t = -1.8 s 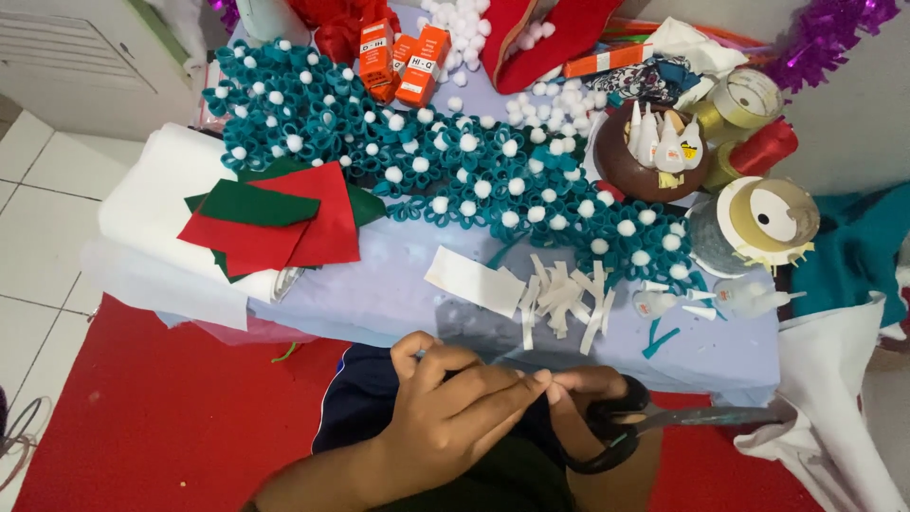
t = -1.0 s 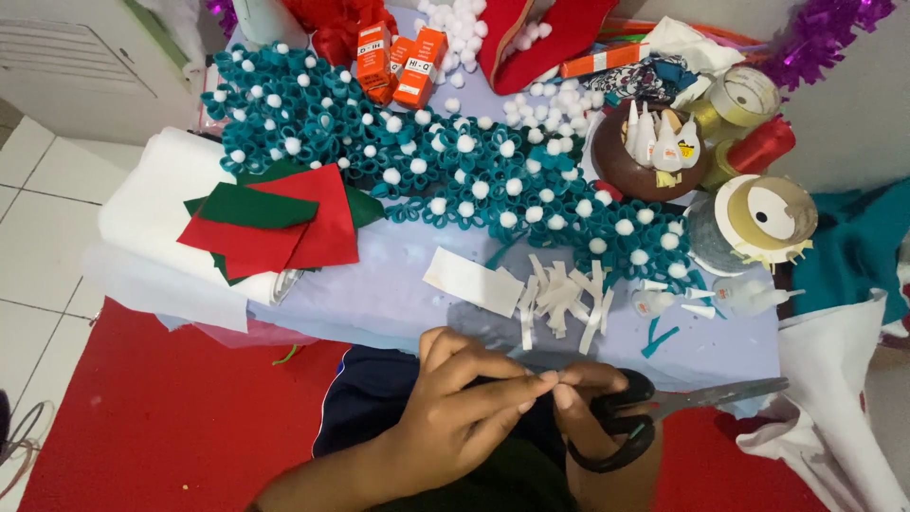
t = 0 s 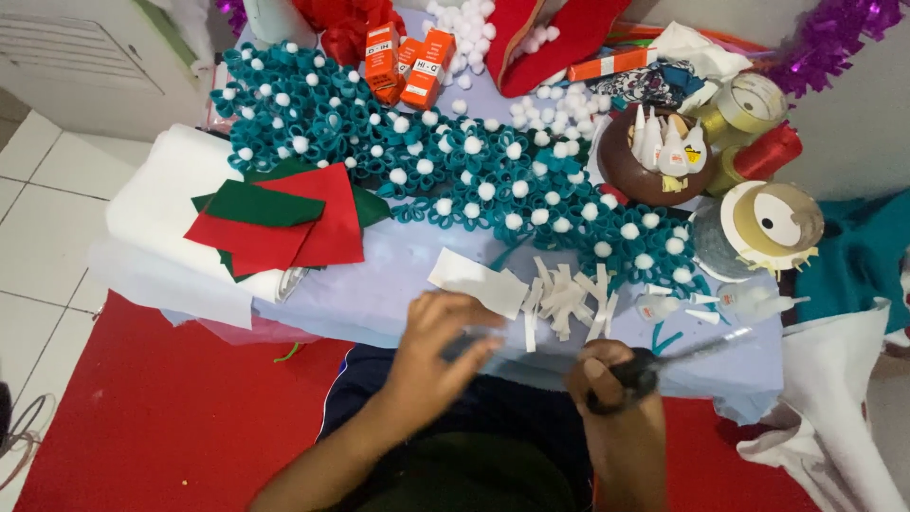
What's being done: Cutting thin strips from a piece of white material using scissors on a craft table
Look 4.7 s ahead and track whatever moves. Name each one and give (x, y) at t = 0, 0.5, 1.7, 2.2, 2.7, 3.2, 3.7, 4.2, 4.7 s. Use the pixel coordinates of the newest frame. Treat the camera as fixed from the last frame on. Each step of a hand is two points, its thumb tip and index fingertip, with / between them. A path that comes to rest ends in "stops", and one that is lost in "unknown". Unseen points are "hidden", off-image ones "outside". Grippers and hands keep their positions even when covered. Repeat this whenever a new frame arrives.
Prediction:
black-handled scissors: (651, 367) (545, 399) (548, 314) (507, 257) (510, 250) (573, 250) (564, 249) (548, 238) (551, 254)
small white felt rectangle: (479, 282) (488, 285) (484, 177) (521, 224) (519, 221) (498, 202) (513, 159) (518, 172) (513, 180)
left hand: (494, 343)/(499, 324) (496, 314)/(490, 280) (485, 164)/(494, 157) (514, 242)/(523, 238) (513, 234)/(517, 240) (498, 208)/(519, 204) (523, 154)/(544, 138) (529, 195)/(552, 162) (518, 191)/(550, 161)
right hand: (586, 358)/(591, 376) (533, 394)/(502, 422) (547, 349)/(555, 339) (498, 272)/(508, 290) (506, 264)/(505, 259) (565, 263)/(543, 243) (566, 266)/(530, 257) (547, 262)/(529, 270) (538, 274)/(538, 261)

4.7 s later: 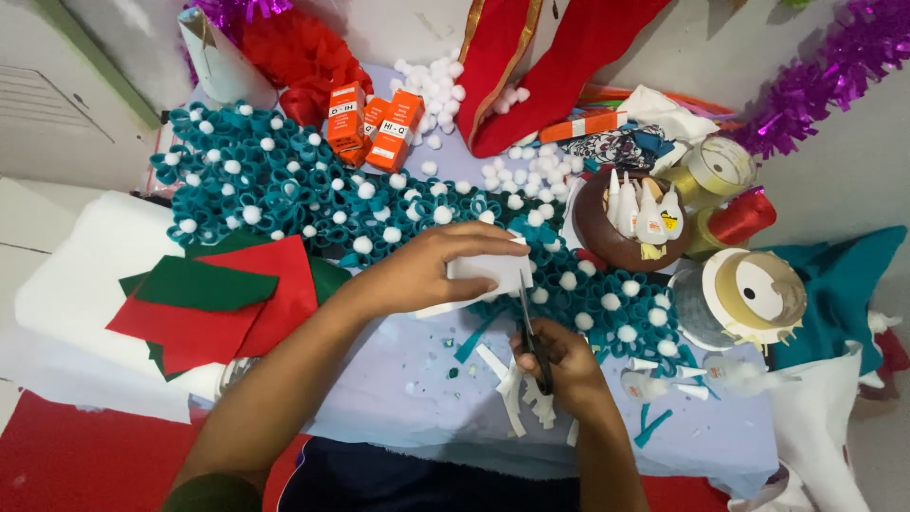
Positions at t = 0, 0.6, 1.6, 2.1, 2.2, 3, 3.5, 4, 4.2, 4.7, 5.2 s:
small white felt rectangle: (483, 277) (483, 278) (482, 278) (478, 278) (478, 277) (477, 292) (479, 294) (480, 290) (479, 291) stops
left hand: (490, 282)/(524, 251) (492, 290)/(525, 250) (494, 291)/(524, 248) (492, 288)/(521, 246) (491, 286)/(520, 244) (492, 304)/(529, 255) (495, 309)/(530, 257) (496, 305)/(530, 251) (496, 310)/(532, 249) (496, 270)/(511, 226) (500, 270)/(506, 249)
right hand: (516, 357)/(515, 339) (518, 353)/(515, 345) (520, 361)/(518, 354) (520, 359)/(518, 352) (519, 360)/(518, 353) stops

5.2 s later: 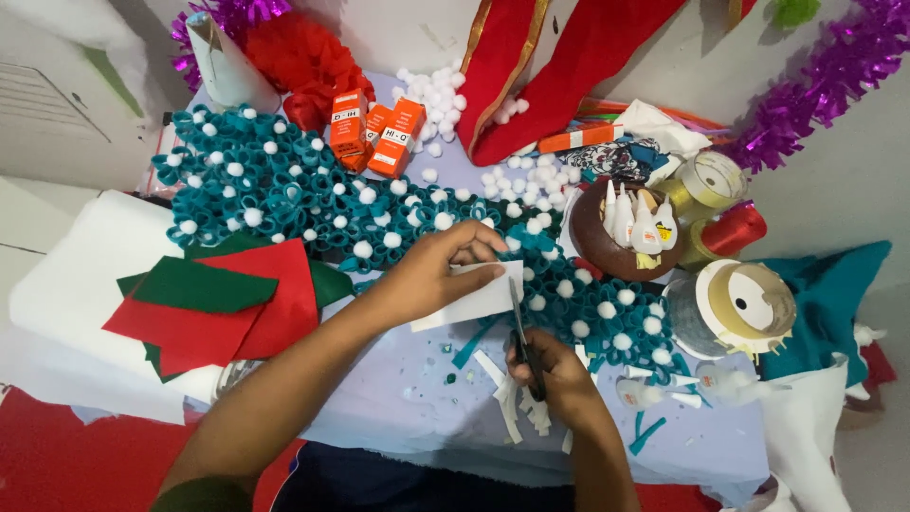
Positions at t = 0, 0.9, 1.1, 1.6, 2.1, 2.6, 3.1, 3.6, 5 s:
black-handled scissors: (520, 336) (524, 334) (523, 334) (525, 332) (523, 333) (521, 334) (521, 333) (523, 333) (544, 377)
left hand: (499, 272)/(505, 251) (507, 284)/(509, 264) (507, 284)/(509, 263) (506, 282)/(509, 260) (506, 283)/(508, 261) (504, 291)/(510, 266) (506, 283)/(523, 275) (509, 286)/(524, 274) (501, 281)/(515, 261)
right hand: (511, 368)/(509, 360) (516, 363)/(511, 358) (515, 363)/(511, 356) (516, 364)/(511, 356) (516, 364)/(511, 363) (517, 367)/(510, 361) (517, 363)/(514, 361) (516, 362)/(514, 360) (559, 389)/(523, 419)

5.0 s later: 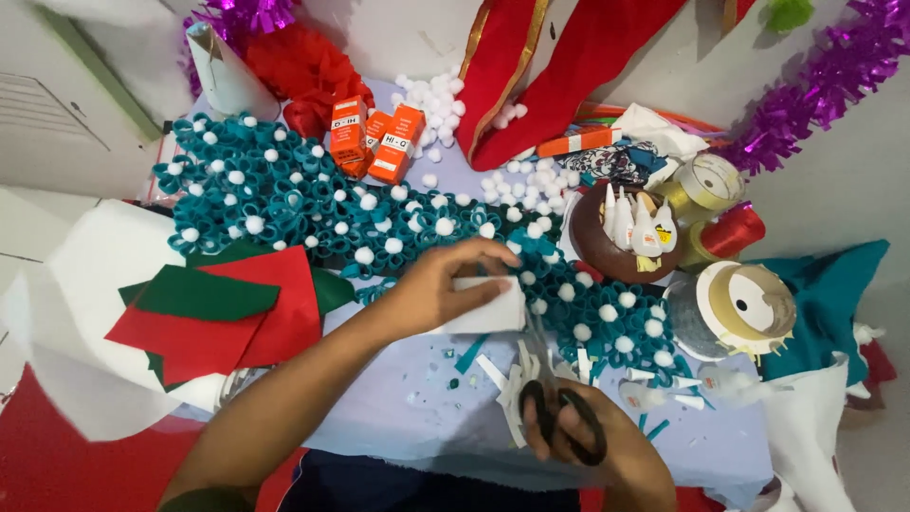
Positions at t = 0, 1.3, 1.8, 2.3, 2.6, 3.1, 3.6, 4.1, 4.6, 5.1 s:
black-handled scissors: (549, 384) (559, 359) (549, 404) (564, 383) (550, 416) (535, 415) (537, 396) (537, 394) stops
small white felt rectangle: (481, 309) (487, 282) (494, 311) (486, 349) (497, 304) (500, 319) stops
left hand: (504, 289)/(518, 269) (489, 277)/(513, 272) (497, 303)/(522, 298) (490, 338)/(514, 347) (500, 306)/(522, 296) (505, 328)/(534, 302) (503, 332)/(537, 294) (503, 331)/(538, 292) (504, 329)/(538, 290) (504, 328)/(536, 298)
right hand: (564, 397)/(527, 427) (583, 368)/(527, 399) (572, 417)/(517, 437) (591, 398)/(538, 411) (591, 427)/(533, 453) (533, 440)/(511, 445) (537, 418)/(511, 420) stops

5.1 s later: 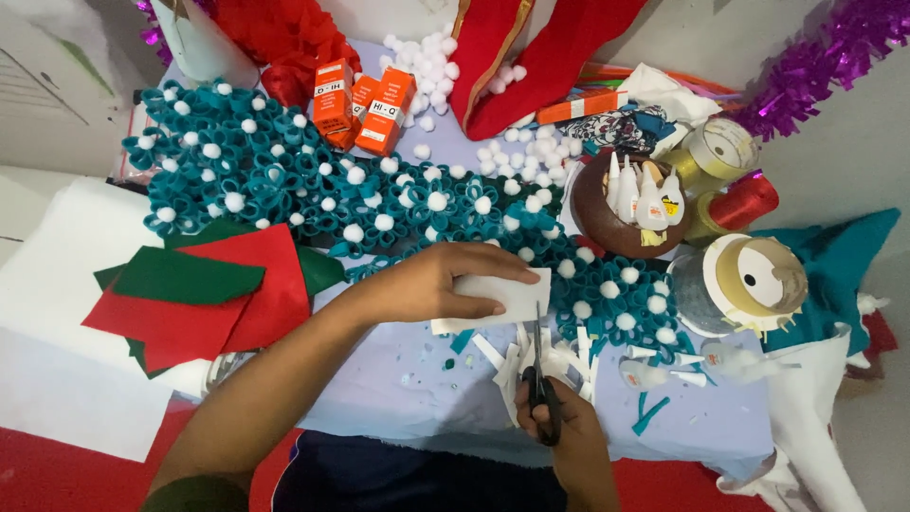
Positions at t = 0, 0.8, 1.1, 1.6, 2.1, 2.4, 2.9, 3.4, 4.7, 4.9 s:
small white felt rectangle: (498, 300) (499, 309) (498, 307) (497, 307) (497, 310) (494, 310) (494, 311) stops
left hand: (501, 311)/(535, 279) (501, 320)/(540, 283) (501, 317)/(540, 279) (501, 318)/(538, 279) (501, 323)/(540, 286) (500, 321)/(539, 284) (501, 325)/(541, 281) (501, 333)/(542, 285) stops

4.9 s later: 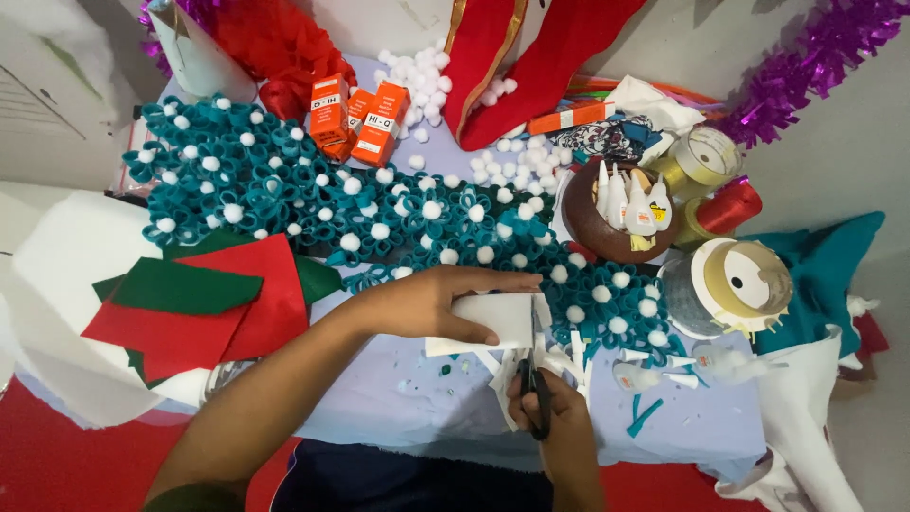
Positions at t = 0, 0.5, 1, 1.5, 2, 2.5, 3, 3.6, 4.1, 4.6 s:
black-handled scissors: (532, 367) (529, 368) (525, 370) (529, 372) (529, 401) (520, 392) stops
left hand: (492, 338)/(534, 282) (498, 314)/(526, 266) (498, 311)/(523, 281) (498, 310)/(501, 307) (491, 316)/(516, 301) (490, 327)/(526, 295) (491, 325)/(527, 293) (491, 326)/(527, 288) (493, 328)/(529, 292) (491, 333)/(528, 296)
right hand: (527, 387)/(510, 395) (522, 389)/(509, 396) (522, 388)/(506, 398) (532, 392)/(513, 405) (532, 423)/(500, 433) (508, 412)/(498, 417) (514, 405)/(501, 418) (519, 408)/(500, 421) (519, 411)/(502, 424) (526, 420)/(502, 421)

